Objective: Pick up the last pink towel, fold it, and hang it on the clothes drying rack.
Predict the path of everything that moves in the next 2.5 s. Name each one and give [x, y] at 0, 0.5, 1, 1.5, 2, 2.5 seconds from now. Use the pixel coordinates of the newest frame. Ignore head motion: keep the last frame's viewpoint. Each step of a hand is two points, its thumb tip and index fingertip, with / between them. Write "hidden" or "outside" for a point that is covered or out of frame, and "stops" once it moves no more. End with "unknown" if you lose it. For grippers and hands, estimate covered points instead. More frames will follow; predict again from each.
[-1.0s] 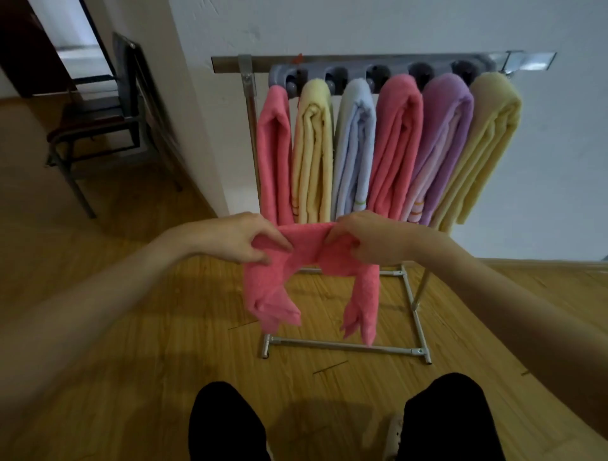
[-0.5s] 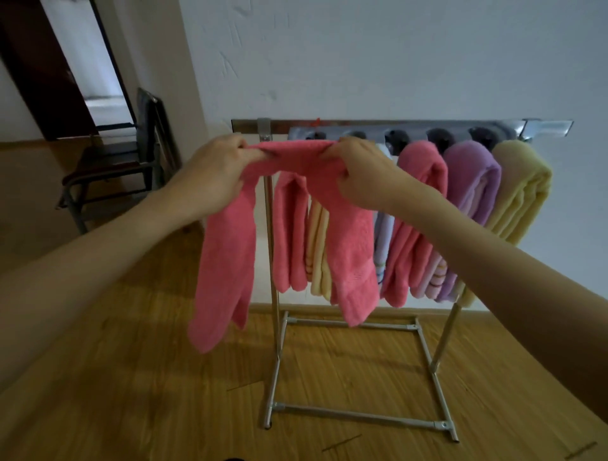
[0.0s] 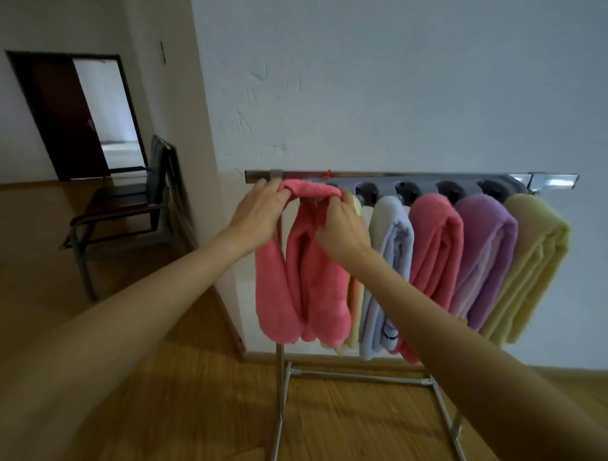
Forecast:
pink towel: [309, 190] [308, 208] stops
left hand: [266, 205]/[288, 188] [276, 242]/[295, 222] [289, 288]/[282, 263] [268, 274]/[259, 279] [299, 313]/[293, 297] [302, 289]/[286, 275]
right hand: [326, 223]/[328, 203] [326, 247]/[320, 235] [319, 269]/[314, 253] [337, 277]/[324, 261] [339, 279]/[328, 276] [346, 283]/[340, 283]

